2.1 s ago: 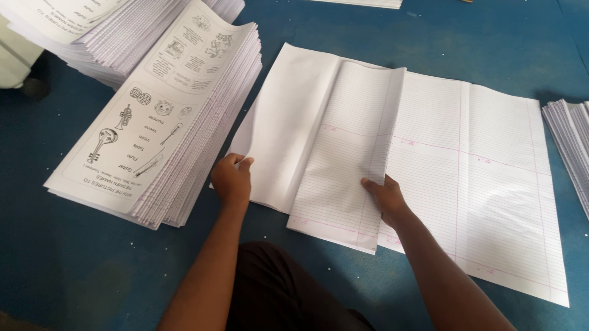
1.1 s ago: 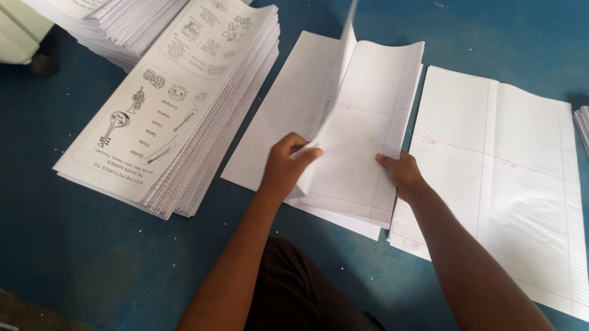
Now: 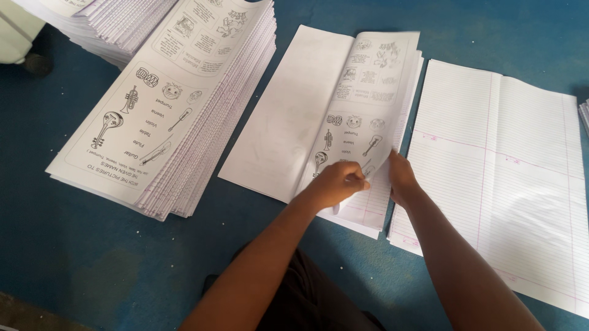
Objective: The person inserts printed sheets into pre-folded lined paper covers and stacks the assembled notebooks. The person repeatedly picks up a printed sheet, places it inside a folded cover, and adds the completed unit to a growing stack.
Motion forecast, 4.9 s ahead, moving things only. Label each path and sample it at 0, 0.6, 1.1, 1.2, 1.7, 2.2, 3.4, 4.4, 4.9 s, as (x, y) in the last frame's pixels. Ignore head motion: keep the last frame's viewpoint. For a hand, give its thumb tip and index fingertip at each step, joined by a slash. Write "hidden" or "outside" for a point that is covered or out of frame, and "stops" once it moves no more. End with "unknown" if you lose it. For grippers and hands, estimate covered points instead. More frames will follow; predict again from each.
printed sheet with instrument pictures: (361, 120) (363, 129) (365, 128) (364, 128) (373, 123) (375, 135) (423, 138) (582, 69) (581, 76)
left hand: (370, 186)/(361, 186) (312, 151)/(308, 151) (322, 151)/(322, 157) (326, 152)/(325, 159) (338, 149)/(341, 158) (349, 174)/(340, 180) (373, 163)/(379, 172) (476, 122)/(481, 117) (456, 141)/(461, 129)
right hand: (386, 140)/(375, 148) (375, 159)/(375, 157) (381, 162)/(376, 160) (381, 157)/(379, 161) (398, 136)/(395, 151) (406, 153)/(396, 165) (435, 186)/(429, 178) (564, 167)/(569, 144) (558, 170)/(565, 141)

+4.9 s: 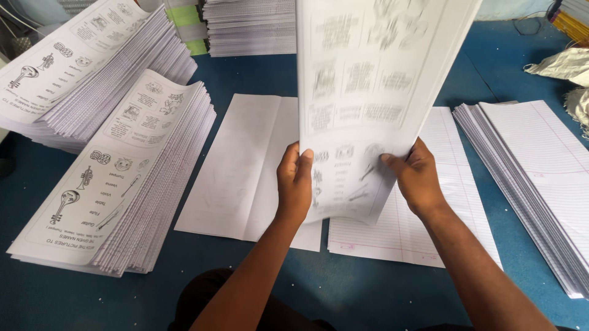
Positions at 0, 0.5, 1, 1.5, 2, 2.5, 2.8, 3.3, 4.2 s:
printed sheet with instrument pictures: (366, 97) (351, 111) (350, 107) (351, 107) (310, 113) (210, 126) (148, 143) (109, 164) (107, 169)
left hand: (310, 151)/(316, 143) (312, 189)/(320, 184) (310, 190)/(316, 184) (310, 188)/(317, 181) (273, 162)/(277, 157) (169, 156)/(174, 156) (101, 165)/(107, 163) (61, 183)/(66, 182) (63, 188)/(39, 176)
right hand: (385, 156)/(385, 136) (366, 183)/(365, 174) (362, 187)/(361, 179) (362, 193)/(363, 181) (322, 185)/(326, 168) (219, 181)/(224, 168) (147, 189)/(155, 176) (96, 208)/(123, 186) (101, 209)/(139, 175)

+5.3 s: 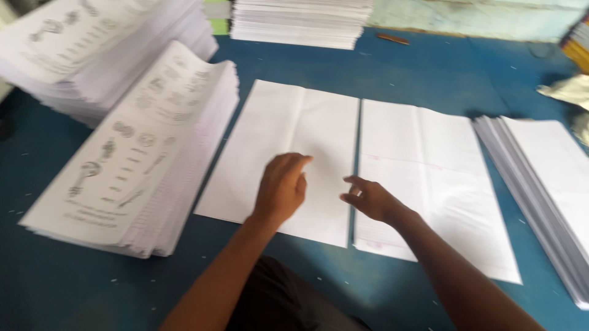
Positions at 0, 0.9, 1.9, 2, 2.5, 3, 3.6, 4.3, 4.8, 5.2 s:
left hand: (302, 172)/(309, 156) (360, 231)/(354, 224) (368, 229)/(366, 221) (370, 233)/(368, 223) (369, 235)/(368, 225) (369, 234)/(365, 224) (373, 214)/(370, 223) (383, 218)/(377, 229) (386, 218)/(379, 228) (382, 222)/(372, 226)
right hand: (342, 196)/(346, 179) (393, 259)/(393, 248) (398, 247)/(397, 248) (397, 250)/(396, 251) (393, 261)/(396, 253) (393, 259)/(398, 253) (399, 238)/(401, 238) (478, 222)/(481, 220) (576, 249)/(587, 243) (577, 247)/(586, 244)

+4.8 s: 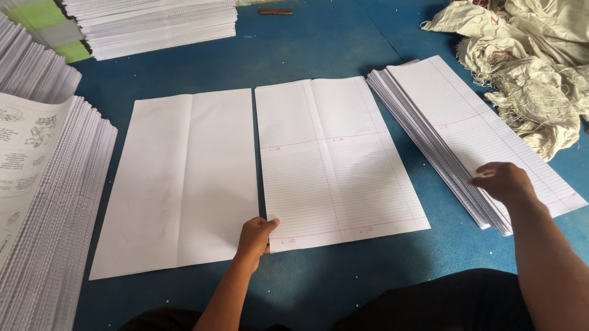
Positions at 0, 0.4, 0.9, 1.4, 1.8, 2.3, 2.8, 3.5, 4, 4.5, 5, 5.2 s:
folded lined paper bundle: (469, 131) (469, 131) (468, 130) (468, 128) (463, 134) (452, 139) (446, 139) (414, 133) (367, 148) stops
left hand: (279, 216)/(277, 228) (279, 220)/(272, 227) (282, 219)/(275, 225) (279, 224)/(275, 229) (278, 225)/(268, 217) (278, 226)/(270, 219) (278, 226)/(270, 219) (277, 219)/(274, 220) (277, 218)/(276, 222) stops
right hand: (465, 179)/(474, 169) (465, 177)/(474, 170) (469, 177)/(475, 171) (470, 167)/(477, 162) (458, 165)/(473, 160) (471, 175)/(511, 189) (462, 172)/(491, 177) (441, 149)/(440, 145) (391, 158)/(391, 154) (392, 159)/(394, 154) (392, 160)/(394, 156) (392, 161)/(394, 159)

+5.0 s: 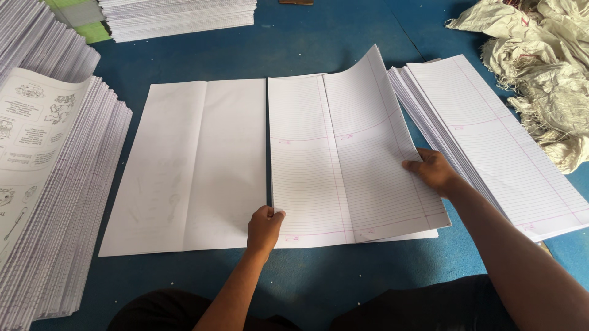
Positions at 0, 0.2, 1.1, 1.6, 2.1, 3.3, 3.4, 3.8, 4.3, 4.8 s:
large creased lined sheets: (331, 153) (333, 153) (365, 133) (383, 147) (382, 149) (382, 153) (382, 153) (376, 148) (304, 136) (231, 154)
folded lined paper bundle: (381, 149) (381, 150) (405, 166) hidden hidden hidden hidden hidden hidden hidden
left hand: (283, 211)/(282, 218) (284, 213)/(283, 218) (393, 178)/(386, 186) (341, 199)/(342, 196) (352, 212)/(347, 201) (365, 212)/(364, 221) (364, 214)/(362, 220) (356, 202)/(358, 207) (222, 180)/(225, 185) (127, 221)/(119, 222)
right hand: (405, 162)/(408, 157) (405, 162)/(408, 161) (405, 167)/(405, 162) (413, 159)/(417, 164) (410, 170)/(414, 173) (412, 173)/(417, 180) (408, 178)/(414, 180) (409, 168)/(408, 159) (332, 169)/(330, 157) (258, 185)/(258, 173)

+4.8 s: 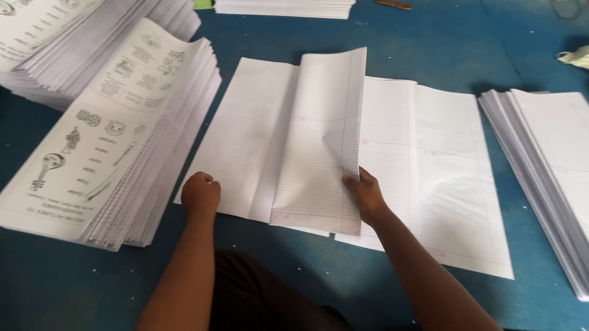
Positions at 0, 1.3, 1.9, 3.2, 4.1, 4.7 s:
large creased lined sheets: (322, 140) (316, 147) (314, 149) (314, 182) hidden hidden
printed sheet with instrument pictures: (258, 138) (263, 138) (264, 137) (306, 128) (306, 140) (304, 141)
left hand: (220, 177)/(212, 176) (203, 167)/(186, 168) (205, 160)/(203, 168) (286, 173)/(286, 179) (260, 169)/(261, 174) (259, 166)/(263, 174)
right hand: (343, 175)/(341, 164) (335, 182)/(337, 175) (335, 182)/(338, 176) (315, 171)/(316, 167) stops

